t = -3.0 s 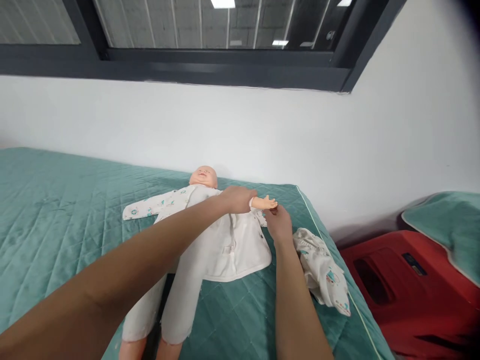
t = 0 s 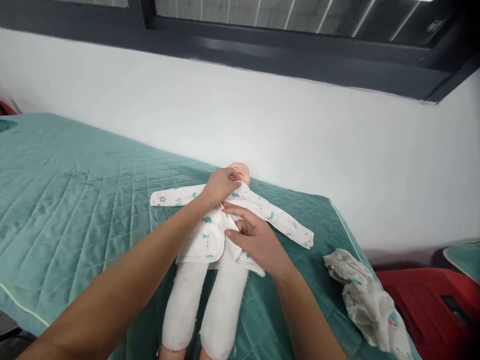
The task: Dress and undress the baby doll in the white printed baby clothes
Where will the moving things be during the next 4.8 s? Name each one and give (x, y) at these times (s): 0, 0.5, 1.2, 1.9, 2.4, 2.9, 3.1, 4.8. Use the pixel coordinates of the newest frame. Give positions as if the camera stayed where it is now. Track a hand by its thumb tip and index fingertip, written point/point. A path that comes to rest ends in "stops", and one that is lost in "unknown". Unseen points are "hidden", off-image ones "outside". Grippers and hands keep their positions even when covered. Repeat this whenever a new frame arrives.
baby doll: (220, 245) (220, 245) (220, 245) (220, 245) (220, 245) (225, 239) (235, 222) (217, 224)
white printed baby shirt: (223, 218) (223, 219) (222, 222) (222, 227) (221, 229) (229, 220) (240, 205) (243, 209)
left hand: (237, 185)/(240, 181) (214, 190)/(220, 186) (180, 265)/(188, 246) (168, 259)/(172, 255) (166, 252)/(171, 244) (208, 195)/(225, 201) (221, 186)/(233, 189) unknown

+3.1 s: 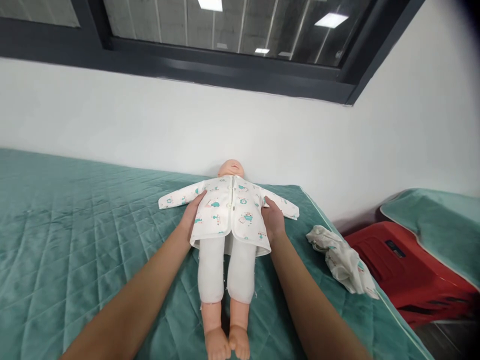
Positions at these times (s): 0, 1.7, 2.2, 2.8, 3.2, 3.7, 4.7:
white printed baby shirt: (231, 208) (233, 211) (230, 209) (228, 210) (219, 244) stops
white printed baby pants: (343, 261) (343, 261) (343, 261) (343, 261) (348, 260) (291, 270) hidden
right hand: (264, 197)/(247, 198) (293, 204)/(308, 197) (239, 247)/(242, 225) (285, 229)/(282, 232) (313, 268)/(317, 247) (324, 303)/(314, 267) unknown

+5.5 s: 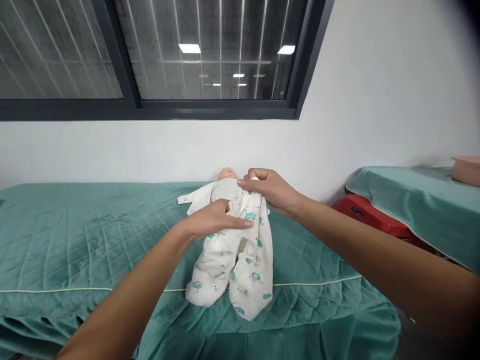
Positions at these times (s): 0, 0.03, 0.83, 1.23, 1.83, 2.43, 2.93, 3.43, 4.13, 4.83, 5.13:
baby doll: (226, 190) (226, 190) (226, 190) (226, 190) (226, 190) (226, 190) (229, 196) stops
white printed baby pants: (236, 248) (237, 248) (237, 255) (238, 253) (231, 248) (235, 255) (237, 257) (237, 248) (237, 225) (230, 219) (231, 222)
left hand: (250, 217)/(247, 214) (250, 216)/(247, 214) (247, 222)/(250, 218) (247, 224)/(251, 223) (242, 216)/(247, 216) (251, 235)/(247, 233) (254, 242)/(253, 238) (251, 217)/(250, 221) (250, 190)/(247, 193) (230, 191)/(228, 195) (233, 202)/(233, 201)
right hand: (241, 181)/(255, 189) (243, 181)/(258, 189) (249, 210)/(241, 215) (244, 213)/(239, 218) (244, 224)/(236, 221) (251, 238)/(244, 236) unknown

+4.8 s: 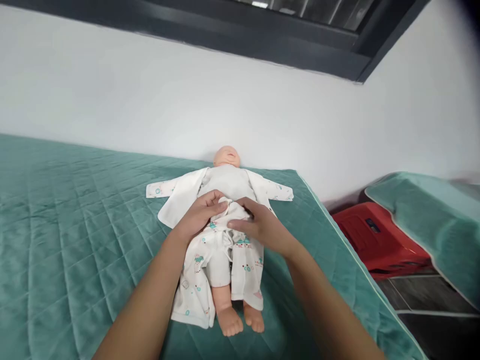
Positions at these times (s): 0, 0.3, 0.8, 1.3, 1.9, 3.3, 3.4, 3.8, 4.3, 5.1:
baby doll: (229, 192) (229, 192) (229, 192) (229, 192) (229, 192) (229, 192) (229, 192) (229, 192) (229, 192) (224, 210)
white printed baby pants: (223, 250) (223, 255) (222, 254) (227, 254) (231, 258) (248, 295) (245, 297) (237, 308) (229, 301) (230, 316)
left hand: (230, 202)/(226, 205) (233, 230)/(233, 222) (229, 200)/(230, 203) (234, 215)/(239, 211) (239, 231)/(239, 225) (252, 341)/(235, 311) (244, 349)/(232, 325) outside/(221, 346) unknown
right hand: (229, 223)/(231, 213) (243, 210)/(243, 212) (234, 240)/(227, 230) (241, 205)/(228, 201) (241, 201)/(227, 200) (230, 262)/(225, 261) (230, 265)/(224, 261) (228, 270)/(222, 263) (228, 269)/(224, 263) (221, 286)/(229, 280)

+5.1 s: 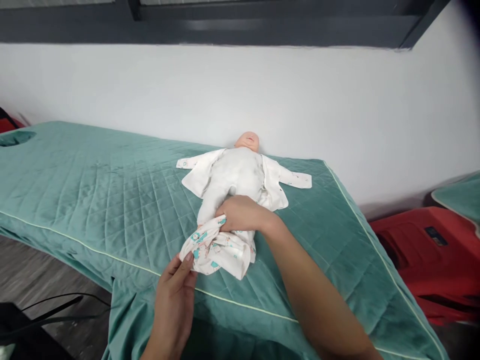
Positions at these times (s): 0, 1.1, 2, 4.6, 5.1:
white printed baby pants: (221, 248) (226, 219) (231, 206) stops
left hand: (195, 251)/(196, 244) (210, 186)/(211, 185) (223, 156)/(225, 171) unknown
right hand: (219, 228)/(227, 229) (227, 202)/(228, 203) (252, 168)/(252, 172) (256, 172)/(254, 172) (257, 172)/(255, 173)

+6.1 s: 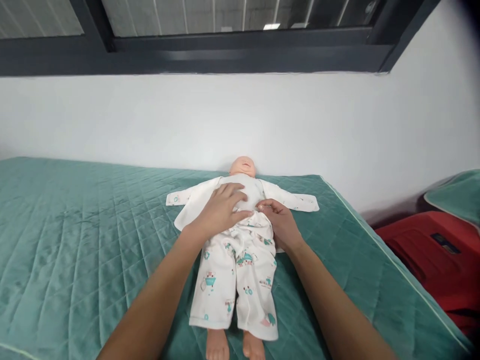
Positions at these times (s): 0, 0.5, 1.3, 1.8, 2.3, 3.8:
left hand: (249, 211)/(246, 201) (232, 210)/(241, 209) (233, 224)/(226, 221) (250, 225)/(235, 228) (221, 198)/(217, 204) (217, 219)/(218, 215)
right hand: (258, 205)/(258, 207) (248, 221)/(253, 222) (251, 232)/(269, 238) (250, 218)/(261, 230) (259, 214)/(272, 224) (267, 221)/(265, 217)

